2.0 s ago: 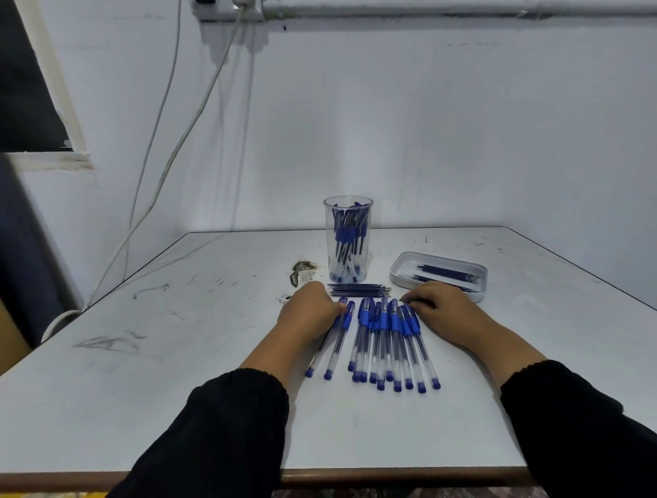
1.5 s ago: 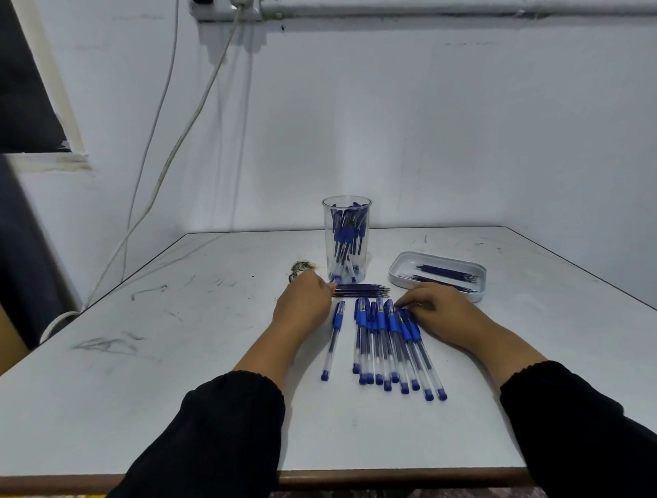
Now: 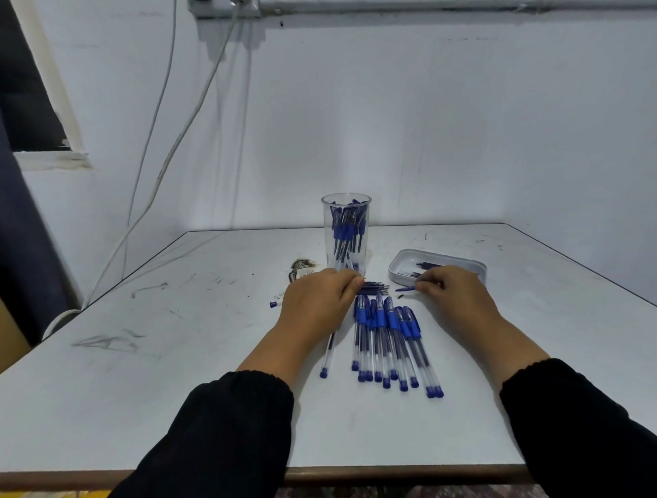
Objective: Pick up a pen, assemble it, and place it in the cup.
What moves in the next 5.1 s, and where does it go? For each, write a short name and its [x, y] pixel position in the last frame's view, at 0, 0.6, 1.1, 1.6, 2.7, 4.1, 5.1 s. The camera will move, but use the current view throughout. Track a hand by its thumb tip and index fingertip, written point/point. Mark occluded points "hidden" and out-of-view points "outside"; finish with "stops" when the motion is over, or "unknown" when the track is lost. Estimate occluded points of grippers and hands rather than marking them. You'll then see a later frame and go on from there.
clear pen with blue grip: [316, 294] [321, 290] [333, 287] [333, 286] [330, 284] [327, 284] [289, 271]
blue ink refill: hidden hidden hidden hidden [371, 280] [367, 282] [357, 284]
left hand: [359, 274]/[360, 273] [354, 282]/[357, 277] [366, 282]/[370, 276] [366, 283]/[369, 277] [362, 281]/[365, 274] [354, 278]/[358, 271] [311, 262]/[320, 255]
right hand: [417, 282]/[413, 285] [415, 289]/[411, 287] [375, 279]/[377, 285] [377, 283]/[376, 276] [388, 280]/[386, 274] [389, 281]/[388, 281] [388, 276]/[387, 274]

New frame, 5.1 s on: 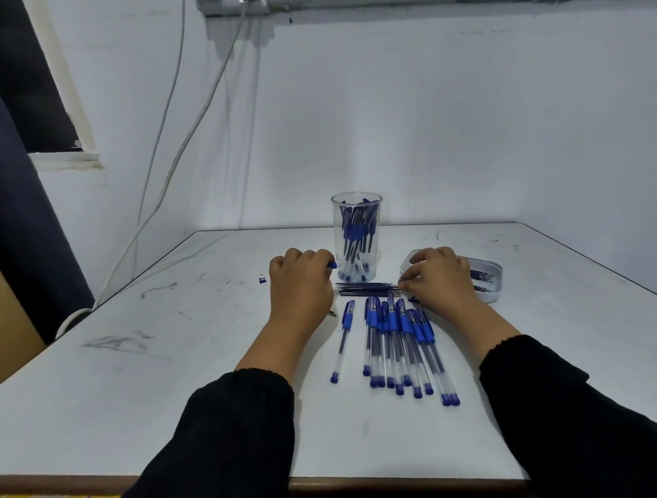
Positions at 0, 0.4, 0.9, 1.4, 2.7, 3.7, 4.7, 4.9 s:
clear pen with blue grip: [299, 272] [299, 273] [306, 273] [318, 279] [322, 278] stops
blue ink refill: hidden hidden hidden [449, 270] [433, 254] [401, 267] stops
left hand: [321, 263]/[329, 256] [323, 263]/[330, 257] [331, 262]/[338, 255] [344, 269]/[350, 261] stops
right hand: [399, 277]/[398, 275] [397, 282]/[396, 277] [398, 278]/[396, 278] [456, 280]/[454, 277] [449, 252]/[428, 246] [422, 266]/[392, 263] stops

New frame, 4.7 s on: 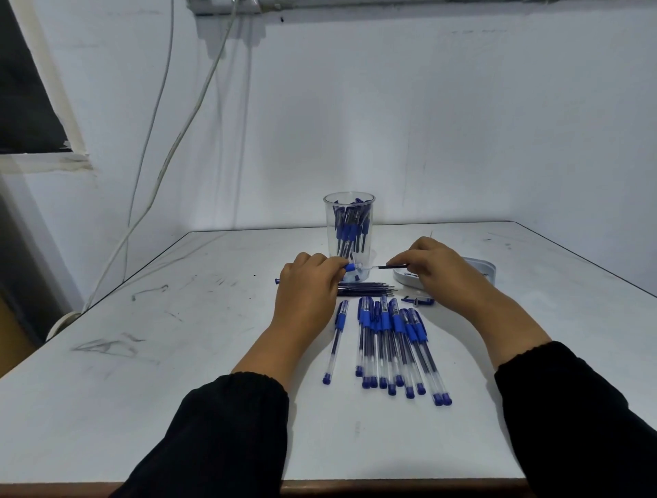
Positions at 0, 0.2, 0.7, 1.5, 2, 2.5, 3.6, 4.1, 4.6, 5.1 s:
clear pen with blue grip: [316, 273] [316, 275] [313, 274] [327, 276] [315, 272] [328, 277] stops
small metal pen tip: [415, 301] [415, 301] [415, 301] [415, 301] [415, 301] [415, 301] [375, 272] [377, 267] stops
blue ink refill: [394, 267] [394, 264] [390, 265] [368, 274] [368, 270] [347, 276] hidden hidden hidden hidden
left hand: [338, 266]/[344, 256] [339, 267]/[345, 258] [338, 266]/[341, 255] [349, 273]/[354, 264] [338, 267]/[345, 258] [351, 271]/[358, 263] [352, 269]/[359, 259] stops
right hand: [414, 264]/[386, 262] [416, 265]/[387, 261] [412, 267]/[384, 263] [385, 266]/[366, 249] [398, 273]/[397, 273] [395, 267]/[386, 268] [379, 267]/[377, 267] [381, 258]/[376, 267] [376, 266]/[374, 272] [398, 254]/[394, 266]

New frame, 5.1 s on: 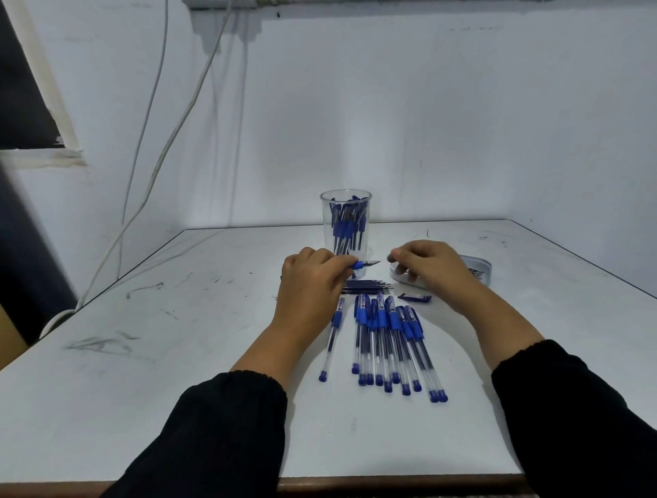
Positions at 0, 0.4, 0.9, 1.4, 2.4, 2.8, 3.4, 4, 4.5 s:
clear pen with blue grip: [325, 270] [324, 272] [322, 272] [323, 273] [325, 274] [326, 272] [384, 169] [346, 222] hidden
blue pen cap: [418, 299] [417, 299] [382, 272] [378, 270] [367, 269] [366, 266] [419, 149] [343, 190] hidden
left hand: [346, 270]/[350, 257] [345, 271]/[350, 259] [345, 269]/[349, 255] [348, 272]/[351, 260] [350, 256]/[351, 262] [348, 252]/[348, 262] [333, 218]/[313, 202] [357, 209]/[321, 191] [334, 247]/[326, 244]
right hand: [395, 252]/[391, 264] [420, 295]/[417, 292] [390, 267]/[387, 263] [386, 265]/[384, 261] [373, 268]/[370, 264] [372, 262]/[371, 255] [431, 148]/[442, 138] [342, 184]/[339, 188] [393, 218]/[387, 220]

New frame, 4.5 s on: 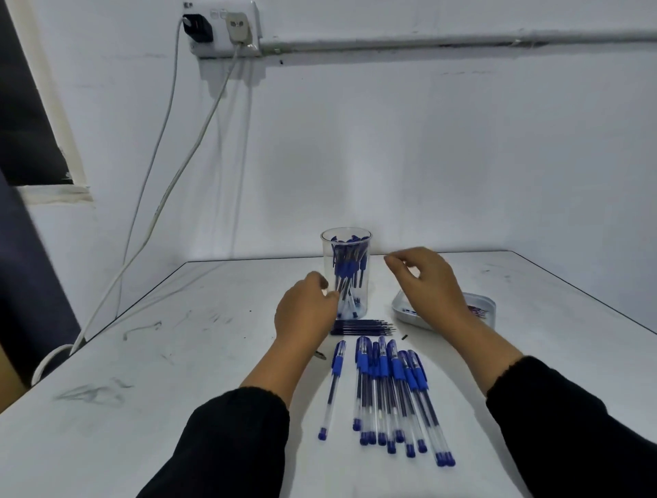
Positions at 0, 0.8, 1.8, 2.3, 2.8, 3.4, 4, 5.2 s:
clear pen with blue grip: [333, 389] [323, 347] [322, 340] [327, 337] [315, 338] [310, 330] [329, 317] [333, 319]
blue pen cap: [340, 350] [341, 341] [374, 328] [379, 328] [407, 327] [421, 341] [420, 349] [420, 349]
left hand: [335, 289]/[326, 285] [331, 340]/[327, 349] [367, 319]/[366, 322] [376, 323]/[372, 324] [365, 312]/[358, 314] [346, 312]/[347, 312] [354, 310]/[361, 297] [361, 311]/[365, 302]
right hand: [393, 260]/[387, 261] [431, 286]/[425, 292] [371, 327]/[366, 316] [376, 332]/[371, 321] [417, 325]/[415, 318] [430, 327]/[425, 328] [378, 304]/[376, 313] [378, 304]/[374, 304]

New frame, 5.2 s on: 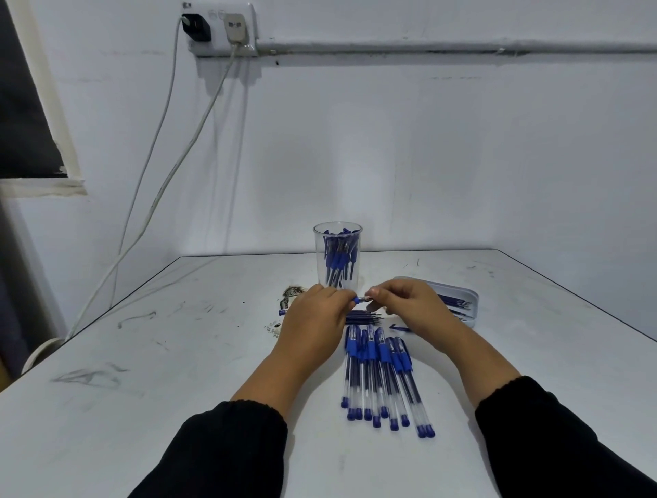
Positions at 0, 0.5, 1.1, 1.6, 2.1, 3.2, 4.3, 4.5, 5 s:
clear pen with blue grip: [323, 305] [318, 307] [319, 309] [321, 310] [288, 298] [276, 294] [291, 300] stops
small metal pen tip: [369, 299] [399, 315] [403, 328] stops
blue ink refill: hidden [362, 298] [363, 301] [362, 306] [372, 294] [344, 313] [349, 313] stops
blue ink refill: hidden hidden hidden hidden hidden hidden [422, 306] [420, 302] [380, 288]
left hand: [351, 298]/[355, 291] [346, 295]/[349, 284] [346, 298]/[350, 291] [351, 303]/[354, 296] [314, 292]/[322, 285] [301, 284]/[310, 279] [316, 291]/[323, 284] [317, 292]/[324, 284] [322, 293]/[327, 286]
right hand: [367, 292]/[363, 292] [397, 312]/[391, 309] [404, 326]/[389, 318] [373, 303]/[366, 299] [408, 289]/[402, 291] [374, 301]/[371, 301] [434, 306]/[430, 306] [436, 302]/[431, 304] [409, 290]/[380, 285]

